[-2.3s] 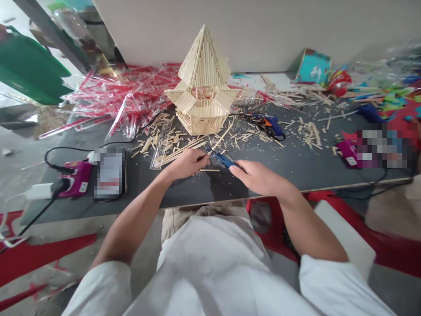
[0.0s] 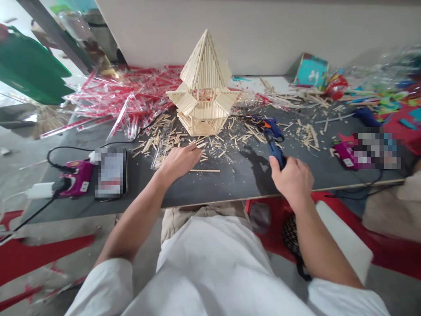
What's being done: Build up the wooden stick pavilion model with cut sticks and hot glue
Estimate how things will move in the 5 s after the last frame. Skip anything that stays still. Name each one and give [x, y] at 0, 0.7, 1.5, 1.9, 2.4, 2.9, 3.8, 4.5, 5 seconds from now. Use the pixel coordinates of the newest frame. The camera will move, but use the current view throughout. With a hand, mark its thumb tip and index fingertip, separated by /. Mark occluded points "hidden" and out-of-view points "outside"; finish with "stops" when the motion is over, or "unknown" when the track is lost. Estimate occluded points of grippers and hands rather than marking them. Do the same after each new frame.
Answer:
blue-handled cutter: [278, 154] [301, 160] [298, 159] [298, 159] [298, 159] [298, 159] [298, 159] [297, 159] [244, 169]
long thin wooden stick: hidden hidden [227, 141] [215, 140] [209, 144] [211, 142] [214, 141] stops
left hand: [201, 154]/[196, 158] [202, 148]/[201, 151] [204, 146]/[208, 146] [209, 150]/[208, 157] [208, 154]/[210, 164] [208, 154]/[211, 164] [210, 155]/[208, 166] [213, 159]/[209, 169] [211, 158]/[208, 168]
right hand: [272, 159]/[283, 164] [271, 152]/[277, 147] [242, 146]/[241, 146] [219, 132]/[222, 133] [208, 148]/[209, 152] [209, 145]/[209, 148] [229, 146]/[226, 148] [297, 164]/[306, 165] [241, 175]/[247, 179]

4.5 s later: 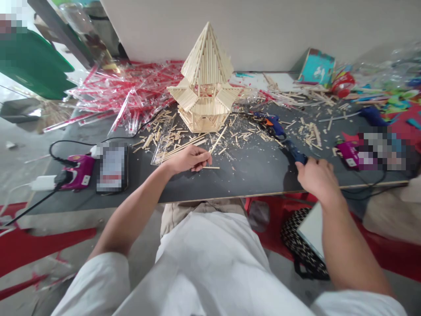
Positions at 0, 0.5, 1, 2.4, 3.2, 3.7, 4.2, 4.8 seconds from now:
blue-handled cutter: [299, 158] [244, 166] [224, 159] [263, 150] [270, 153] stops
long thin wooden stick: [217, 140] [217, 139] [217, 140] hidden hidden [213, 123] [213, 140] hidden
left hand: [214, 155]/[209, 166] [211, 155]/[208, 165] [210, 156]/[207, 165] [198, 149]/[196, 152] [199, 141]/[200, 144] [199, 140]/[203, 139] [202, 136]/[200, 140] [206, 140]/[204, 145]
right hand: [299, 163]/[308, 164] [241, 172]/[247, 177] [219, 165]/[231, 172] [258, 155]/[271, 161] [217, 133]/[213, 127] [224, 128]/[221, 127] [225, 142]/[222, 142] [270, 173]/[285, 152]

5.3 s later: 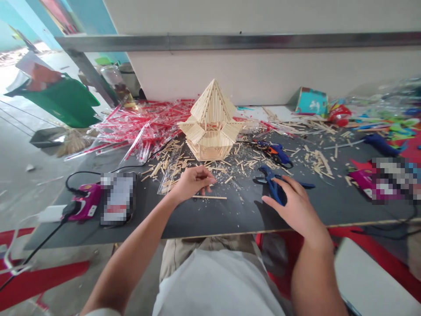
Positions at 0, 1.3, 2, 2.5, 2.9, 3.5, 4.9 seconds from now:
blue-handled cutter: [276, 184] [224, 190] [220, 187] [220, 189] [220, 189] [220, 188] [218, 185]
short wooden stick piece: [212, 178] [209, 168] stops
left hand: [216, 180]/[211, 180] [211, 169]/[209, 181] [209, 173]/[207, 182] [208, 173]/[209, 182] [209, 175]/[208, 183] [208, 172]/[208, 181] [208, 171]/[206, 181]
right hand: [266, 195]/[276, 179] [230, 199]/[222, 203] [226, 201]/[220, 194] [224, 203]/[219, 192] [226, 202]/[218, 196] [226, 202]/[219, 193] [222, 195]/[223, 208]

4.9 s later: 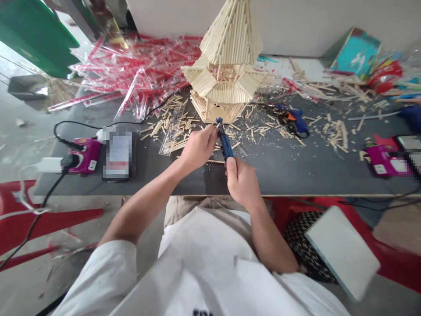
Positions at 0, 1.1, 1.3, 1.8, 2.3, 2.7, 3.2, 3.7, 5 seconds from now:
blue-handled cutter: [226, 147] [232, 138] [242, 139] [264, 159] [270, 161] stops
blue hot glue gun with orange trigger: [294, 118] [294, 118] [294, 118] [294, 118] [294, 118] [294, 118] [294, 118] [296, 117] [293, 94]
short wooden stick piece: [216, 126] [218, 123] [219, 125] [220, 128] [233, 137] [227, 135] hidden hidden hidden
left hand: [217, 131]/[213, 143] [218, 128]/[215, 140] [220, 129]/[219, 141] [221, 129]/[218, 146] [229, 145]/[224, 155] [224, 140]/[225, 139] [222, 140]/[223, 140] [220, 138]/[219, 139] [220, 137]/[217, 136]
right hand: [230, 158]/[228, 171] [234, 154]/[230, 164] [244, 154]/[241, 162] [262, 166]/[279, 154] [238, 144]/[235, 137] [231, 136]/[231, 137] [260, 120]/[257, 121] [292, 124]/[302, 120] [283, 109]/[287, 100]

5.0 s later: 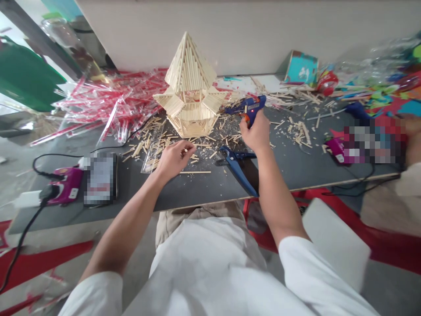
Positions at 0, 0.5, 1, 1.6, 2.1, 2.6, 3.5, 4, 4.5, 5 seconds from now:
blue hot glue gun with orange trigger: [249, 107] [249, 106] [250, 106] [251, 105] [252, 106] [259, 125] [255, 129] stops
left hand: [194, 150]/[193, 149] [194, 150]/[193, 149] [194, 150]/[193, 149] [193, 150]/[192, 150] [193, 150]/[193, 150] [193, 149]/[195, 149] [201, 155]/[198, 157] [199, 153]/[194, 149] [195, 152]/[200, 150] [192, 150]/[196, 151]
right hand: [244, 120]/[247, 112] [243, 119]/[247, 110] [241, 117]/[248, 110] [242, 117]/[249, 108] [240, 119]/[249, 111] [252, 128]/[263, 125] [199, 154]/[200, 151] [200, 154]/[199, 151] [199, 155]/[201, 151] [201, 150]/[201, 150]

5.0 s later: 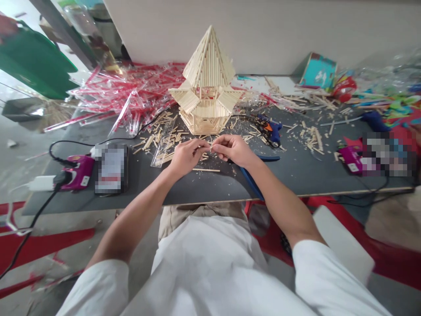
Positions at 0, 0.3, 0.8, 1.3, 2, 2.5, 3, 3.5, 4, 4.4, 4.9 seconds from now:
short wooden stick piece: [210, 146] [225, 127] [234, 111] stops
left hand: [205, 147]/[208, 148] [206, 148]/[207, 147] [208, 151]/[209, 151] [208, 151]/[209, 152] [208, 152]/[209, 152] [208, 153]/[210, 153] [208, 153]/[210, 153] [208, 154]/[210, 154] [208, 154]/[210, 154] [209, 150]/[210, 145] [224, 138]/[222, 110]
right hand: [214, 148]/[213, 147] [230, 126]/[230, 128] [239, 113]/[235, 111] [238, 115]/[233, 112] [237, 115]/[233, 111] [236, 114]/[232, 111] [236, 112]/[233, 112] [234, 111]/[232, 112] [233, 115]/[233, 110] [234, 122]/[236, 109] [231, 126]/[232, 114]

